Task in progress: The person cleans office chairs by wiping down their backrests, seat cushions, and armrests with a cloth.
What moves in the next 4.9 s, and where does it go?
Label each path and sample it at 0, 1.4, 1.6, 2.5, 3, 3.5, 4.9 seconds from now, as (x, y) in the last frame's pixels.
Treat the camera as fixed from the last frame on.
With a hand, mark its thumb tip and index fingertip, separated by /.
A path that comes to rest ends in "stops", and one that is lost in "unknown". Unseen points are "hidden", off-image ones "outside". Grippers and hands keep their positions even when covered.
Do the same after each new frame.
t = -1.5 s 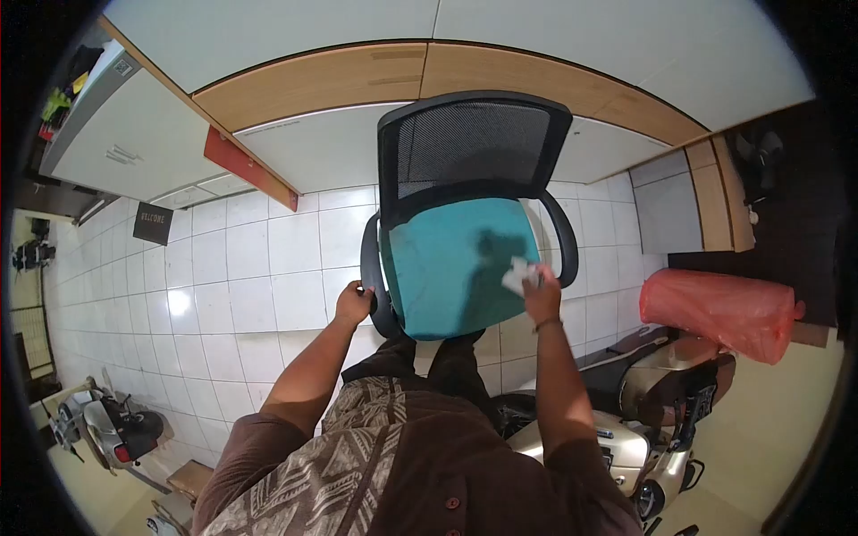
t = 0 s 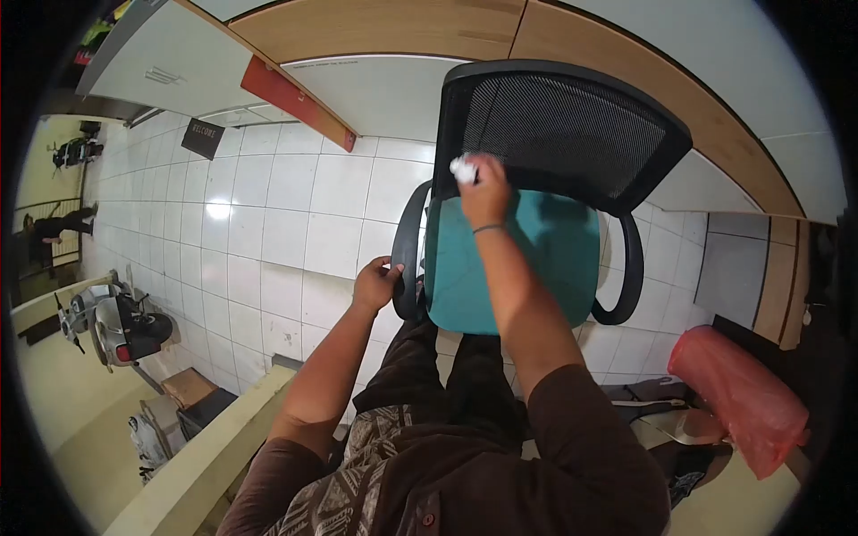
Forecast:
crumpled white cloth: (464, 169) (532, 199) (645, 149) (473, 195) (551, 194) (572, 209) (537, 254)
left hand: (402, 270)/(391, 263) (407, 271)/(398, 271) (408, 270)/(398, 270) (410, 271)/(404, 275) (406, 272)/(403, 274) (405, 271)/(400, 271) (396, 270)/(396, 265)
right hand: (463, 173)/(467, 161) (534, 207)/(535, 199) (644, 161)/(654, 151) (474, 204)/(475, 197) (550, 197)/(556, 196) (571, 210)/(574, 203) (542, 258)/(546, 251)

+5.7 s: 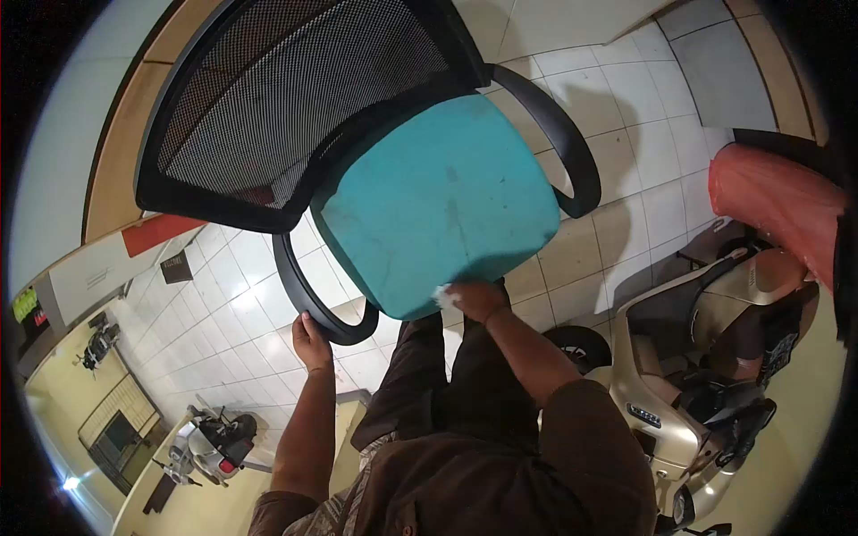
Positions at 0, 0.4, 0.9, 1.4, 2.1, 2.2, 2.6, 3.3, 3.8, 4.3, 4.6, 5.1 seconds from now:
office chair with teal seat and black mesh back: (389, 154) (383, 149) (381, 164) (357, 168) (338, 174) (341, 172) (346, 174) (341, 173) (343, 175) (348, 193) (341, 198) (331, 206)
crumpled white cloth: (445, 296) (624, 208) (576, 197) (507, 152) (438, 137) (448, 140) (511, 293) (479, 144) (524, 260) (461, 243) (421, 150) (465, 248)
left hand: (305, 314)/(311, 311) (333, 316)/(308, 310) (308, 314)/(279, 303) (277, 303)/(257, 289) (258, 301)/(236, 289) stops
right hand: (455, 301)/(454, 291) (618, 211)/(626, 206) (571, 214)/(571, 198) (519, 181)/(498, 165) (451, 148)/(437, 137) (456, 169)/(447, 162) (512, 293)/(503, 281) (495, 163)/(484, 149) (539, 275)/(530, 266) (471, 282)/(475, 279) (419, 182)/(427, 173) (468, 275)/(469, 269)

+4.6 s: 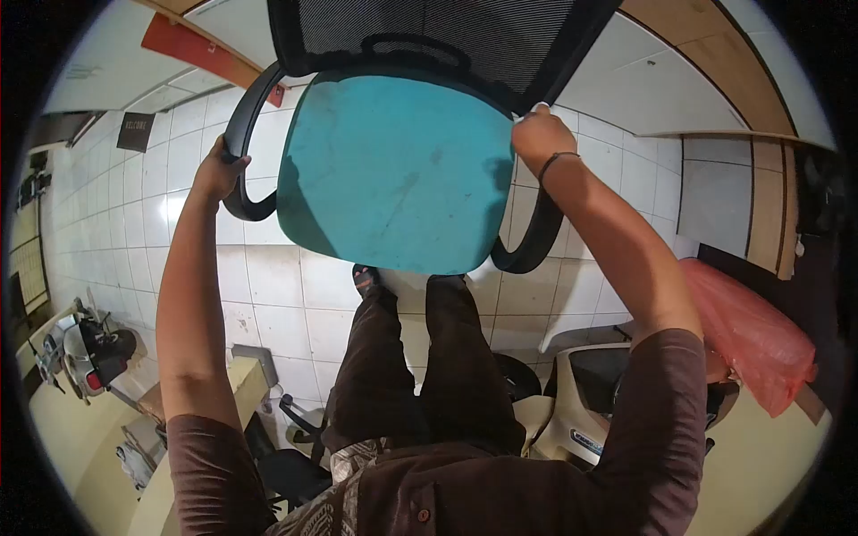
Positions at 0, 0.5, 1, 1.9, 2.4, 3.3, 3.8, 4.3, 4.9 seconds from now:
office chair with teal seat and black mesh back: (402, 114) (397, 111) (413, 105) (612, 188) (550, 207) (541, 266) (553, 262) (546, 238) (548, 243)
crumpled white cloth: (539, 109) (490, 221) (547, 164) (474, 247) (408, 256) (445, 221) (465, 202) (482, 135) (550, 139)
left hand: (247, 158)/(233, 138) (247, 158)/(227, 137) (245, 145)/(230, 121) (592, 318)/(582, 238) (496, 417)/(467, 360) (427, 430)/(415, 398) (437, 414)/(426, 389) (432, 419)/(419, 393) (448, 422)/(430, 395)
right hand: (524, 130)/(525, 129) (482, 247)/(482, 243) (551, 190)/(544, 178) (476, 253)/(481, 246) (415, 262)/(416, 252) (390, 249)/(390, 237) (486, 205)/(486, 200) (486, 137)/(483, 142) (544, 148)/(553, 138)

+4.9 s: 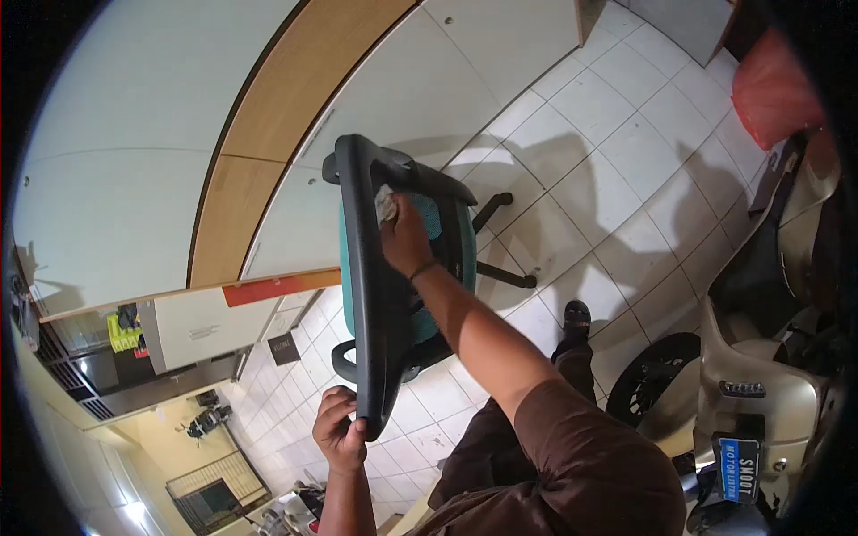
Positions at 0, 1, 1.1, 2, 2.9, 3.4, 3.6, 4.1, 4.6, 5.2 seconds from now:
office chair with teal seat and black mesh back: (395, 275) (399, 266) (397, 268) (394, 284) (395, 293) (403, 283) (402, 285) (389, 302) (357, 340) (366, 314)
crumpled white cloth: (385, 204) hidden hidden (413, 323) (415, 256) (389, 342) (417, 309) (391, 388) (371, 359) (380, 356)
left hand: (367, 421)/(355, 406) (367, 414)/(356, 400) (366, 415)/(358, 398) (365, 411)/(358, 387) (363, 423)/(356, 405) (356, 425)/(348, 403) (357, 424)/(349, 400) (358, 406)/(351, 391) (355, 390)/(358, 382) (346, 416)/(349, 412)
right hand: (385, 213)/(389, 198) (374, 312)/(379, 298) (384, 368)/(382, 354) (413, 328)/(412, 322) (417, 260)/(421, 252) (394, 338)/(392, 317) (419, 318)/(423, 298) (394, 392)/(392, 370) (383, 370)/(385, 357) (391, 362)/(385, 349)

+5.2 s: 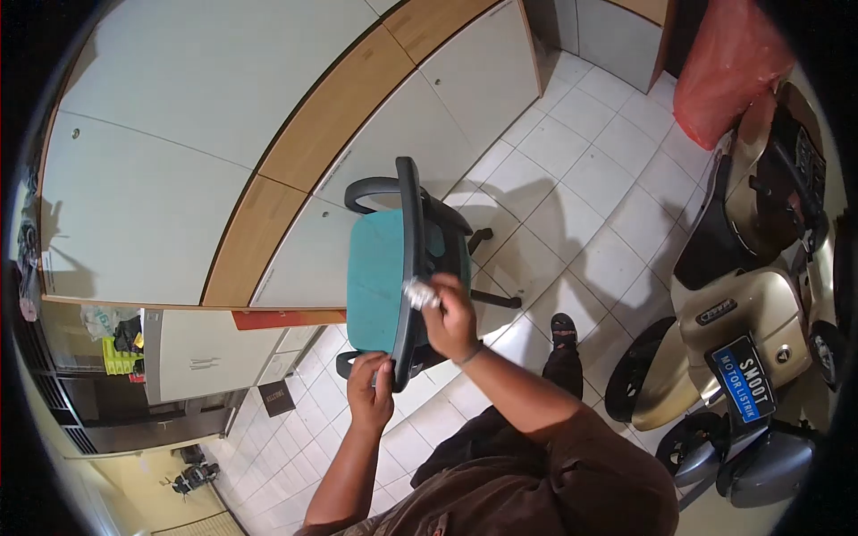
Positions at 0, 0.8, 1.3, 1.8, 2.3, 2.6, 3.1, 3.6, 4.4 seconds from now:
crumpled white cloth: (421, 293) (429, 191) (429, 205) (462, 217) (444, 214) (432, 215) (434, 230) (429, 218) (456, 265)
left hand: (387, 364)/(388, 361) (358, 396)/(363, 398) (355, 398)/(363, 400) (353, 404)/(361, 403) (358, 401)/(366, 400) (359, 397)/(367, 396) (358, 396)/(369, 394) (370, 389)/(379, 391) (371, 389)/(382, 389)
right hand: (429, 298)/(425, 286) (431, 199)/(429, 194) (436, 208)/(435, 204) (466, 221)/(467, 219) (443, 218)/(446, 215) (436, 222)/(435, 217) (441, 232)/(441, 228) (434, 221)/(435, 216) (459, 269)/(458, 264)

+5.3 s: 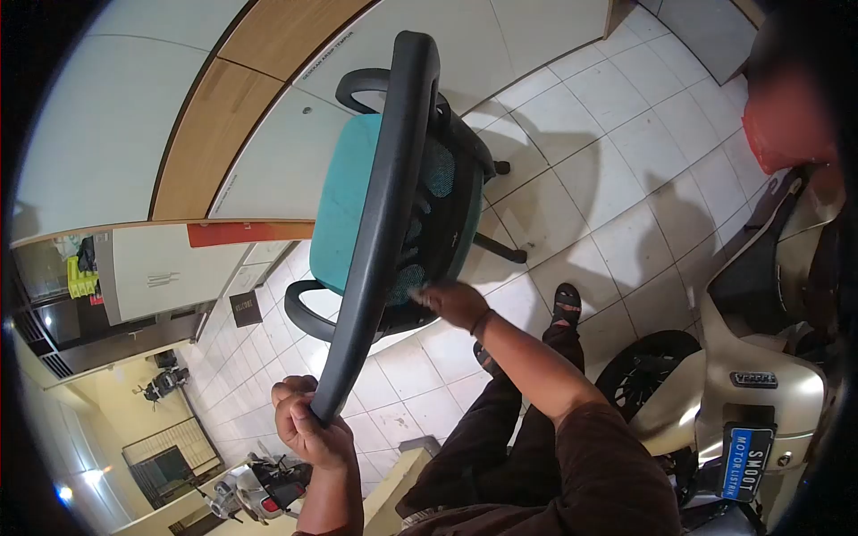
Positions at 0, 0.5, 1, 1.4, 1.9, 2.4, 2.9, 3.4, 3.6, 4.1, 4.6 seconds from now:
office chair with teal seat and black mesh back: (395, 214) (398, 234) (401, 246) (409, 249) (428, 240) (420, 237) (417, 242) (418, 239) (417, 236) (397, 230) (397, 228)
crumpled white cloth: (420, 295) (428, 290) (387, 312) (372, 365) (390, 313) (388, 323) (449, 310) (417, 322) (431, 308) (490, 185) (478, 239)
left hand: (296, 407)/(314, 403) (297, 400)/(314, 399) (301, 394)/(319, 392) (302, 387)/(324, 387) (297, 390)/(312, 380) (291, 392)/(306, 380) (295, 391)/(317, 386) (294, 402)/(306, 385) (293, 404)/(310, 394) (285, 412)/(299, 407) (258, 408)/(277, 411)
right hand: (429, 294)/(425, 288) (438, 296)/(434, 291) (395, 310)/(390, 305) (377, 376)/(371, 368) (396, 321)/(391, 311) (392, 329)/(392, 318) (455, 313)/(457, 302) (423, 331)/(423, 322) (438, 309)/(438, 303) (488, 196)/(492, 190) (475, 244)/(483, 241)

